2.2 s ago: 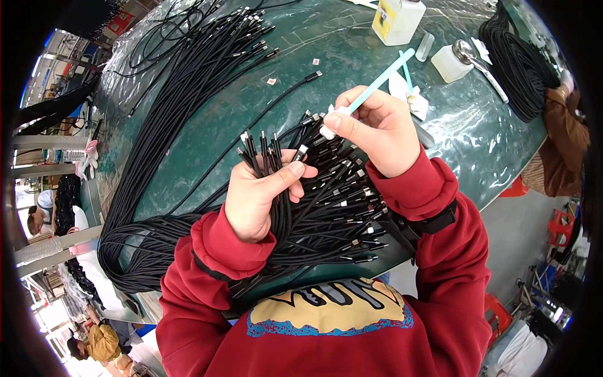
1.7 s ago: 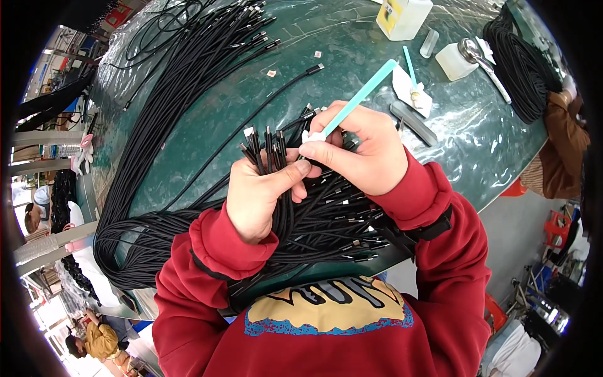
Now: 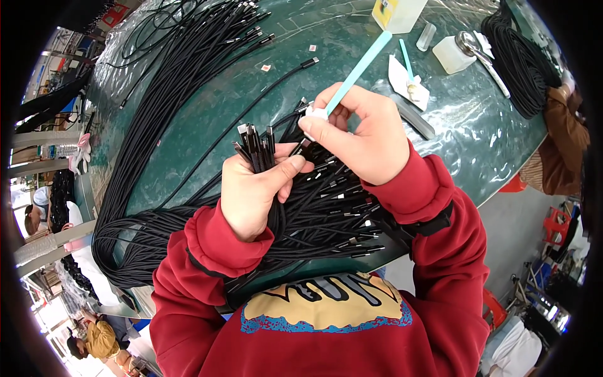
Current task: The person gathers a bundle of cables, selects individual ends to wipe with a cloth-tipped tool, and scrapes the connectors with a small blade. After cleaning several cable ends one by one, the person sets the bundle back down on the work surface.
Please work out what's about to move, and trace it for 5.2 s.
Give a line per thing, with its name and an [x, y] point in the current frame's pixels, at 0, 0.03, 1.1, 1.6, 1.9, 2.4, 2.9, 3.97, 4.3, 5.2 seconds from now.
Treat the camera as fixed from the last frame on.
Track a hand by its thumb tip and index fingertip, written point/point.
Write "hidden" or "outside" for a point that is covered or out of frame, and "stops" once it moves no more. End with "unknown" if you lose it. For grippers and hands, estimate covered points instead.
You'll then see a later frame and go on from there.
teal cloth-tipped tool: [348, 84] [353, 83] [363, 84] [344, 100] [336, 90] [350, 90] [337, 96] [347, 91] [343, 98] [362, 82]
left hand: [299, 161]/[302, 153] [299, 160]/[302, 152] [293, 150]/[305, 143] [299, 152]/[308, 152] [296, 151]/[305, 150] [299, 150]/[309, 148] [289, 145]/[305, 156] stops
right hand: [309, 126]/[318, 120] [308, 129]/[317, 122] [325, 111]/[329, 102] [303, 142]/[309, 133] [302, 132]/[306, 124] [309, 132]/[316, 121] [304, 137]/[308, 128] [313, 135]/[317, 127] [309, 139]/[314, 129] [324, 116]/[328, 106]

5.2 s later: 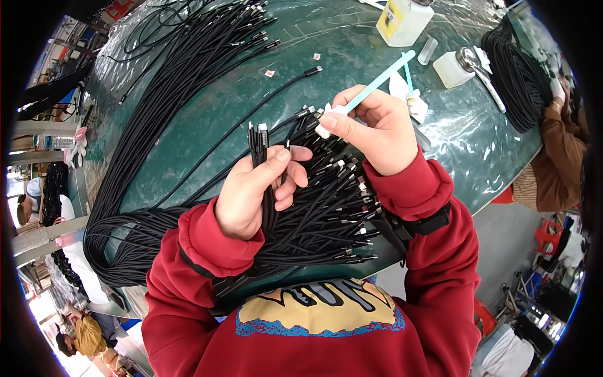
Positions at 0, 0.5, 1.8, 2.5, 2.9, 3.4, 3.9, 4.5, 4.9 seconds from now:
teal cloth-tipped tool: [366, 92] [339, 105] [352, 95] [342, 103] [348, 103] [348, 107] [343, 101] [367, 93] [343, 102]
left hand: [288, 153]/[308, 155] [303, 164]/[312, 161] [304, 163]/[313, 158] [295, 155]/[310, 165] [297, 156]/[310, 164] [291, 153]/[304, 168] [295, 154]/[310, 162] [285, 151]/[303, 148] [295, 155]/[312, 152]
right hand: [327, 123]/[331, 114] [306, 145]/[311, 135] [317, 130]/[322, 123] [312, 145]/[314, 137] [315, 143]/[317, 137] [310, 150]/[315, 138] [309, 147]/[314, 138] [325, 126]/[330, 116] [310, 142]/[314, 132]

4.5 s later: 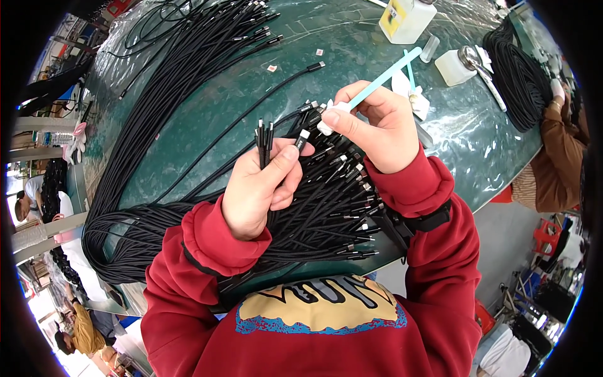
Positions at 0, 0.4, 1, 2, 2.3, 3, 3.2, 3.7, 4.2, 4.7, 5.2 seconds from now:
teal cloth-tipped tool: [370, 89] [347, 97] [348, 93] [364, 87] [350, 99] [346, 95] [353, 94] [359, 93] [350, 92] [377, 82] [376, 86]
bundle of black cables: [269, 184] [272, 184] [271, 182] [270, 186] [276, 191] [276, 190] [277, 191] [274, 189] [276, 191] [279, 194] [265, 189]
left hand: [287, 146]/[305, 143] [298, 149]/[314, 148] [296, 149]/[312, 148] [297, 149]/[314, 148] [306, 157]/[310, 149] [303, 158]/[304, 150] [303, 158]/[306, 150] [300, 155]/[310, 156] [305, 160]/[306, 150] [290, 146]/[307, 138] [267, 133]/[295, 140]
right hand: [329, 121]/[333, 110] [312, 137]/[317, 127] [314, 126]/[318, 120] [330, 115]/[332, 109] [313, 141]/[318, 133] [311, 132]/[316, 125] [311, 134]/[316, 129] [315, 135]/[319, 126] [311, 133]/[318, 128] [334, 109]/[340, 106] [334, 113]/[343, 109]

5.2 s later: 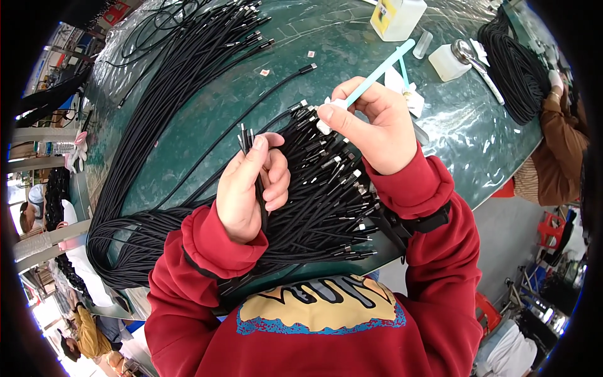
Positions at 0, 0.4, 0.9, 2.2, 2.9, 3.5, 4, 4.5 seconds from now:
teal cloth-tipped tool: [366, 85] [358, 88] [343, 96] hidden [344, 97] [343, 100] [343, 89] [342, 98]
bundle of black cables: [260, 193] [271, 196] [275, 202] [275, 201] [272, 199] stops
left hand: [259, 138]/[287, 143] [285, 150]/[300, 151] [296, 160]/[305, 156] [297, 158]/[302, 148] [290, 155]/[300, 154] [291, 155]/[302, 151] [291, 156]/[301, 151] [287, 153]/[300, 155]
right hand: [324, 115]/[333, 110] [319, 119]/[328, 111] [304, 142]/[309, 134] unknown

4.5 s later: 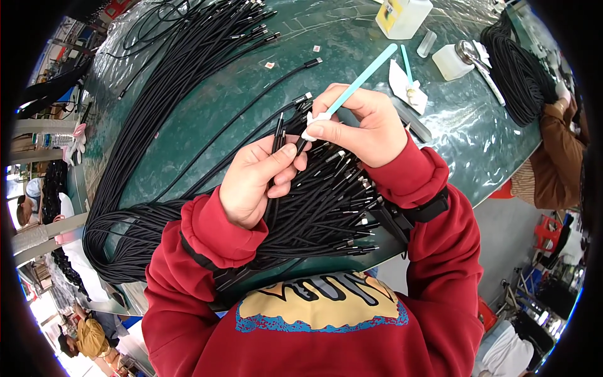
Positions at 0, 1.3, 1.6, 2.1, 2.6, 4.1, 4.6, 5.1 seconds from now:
teal cloth-tipped tool: [349, 91] [368, 81] [368, 83] [352, 94] [357, 93] [352, 93] [351, 90] [354, 94]
bundle of black cables: [272, 193] [278, 189] [280, 200] [280, 201] [279, 201] [279, 204] stops
left hand: [292, 145]/[304, 148] [294, 152]/[308, 144] [296, 148]/[308, 147] [296, 149]/[307, 147] [294, 148]/[305, 146] [290, 144]/[308, 156] [289, 143]/[307, 156] [283, 140]/[297, 160]
right hand: [315, 131]/[317, 122] [329, 109]/[335, 102] [325, 116]/[330, 109] [312, 131]/[317, 122] [313, 133]/[318, 125] [313, 134]/[318, 126] [313, 129]/[317, 120] [310, 134]/[315, 126]

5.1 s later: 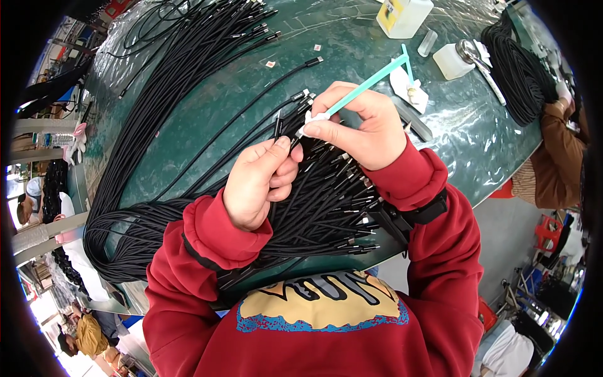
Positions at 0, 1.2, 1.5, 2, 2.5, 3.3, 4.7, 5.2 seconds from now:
teal cloth-tipped tool: [355, 93] [375, 78] [350, 91] [349, 88] [365, 81] [346, 90] [352, 93] [346, 84]
left hand: [284, 139]/[298, 159] [297, 149]/[309, 141] stops
right hand: [311, 133]/[316, 125] [330, 107]/[336, 100] [313, 133]/[318, 122] [309, 126]/[315, 120] [323, 116]/[329, 111] [308, 125]/[313, 115] [316, 124]/[320, 115] [316, 116]/[319, 109]

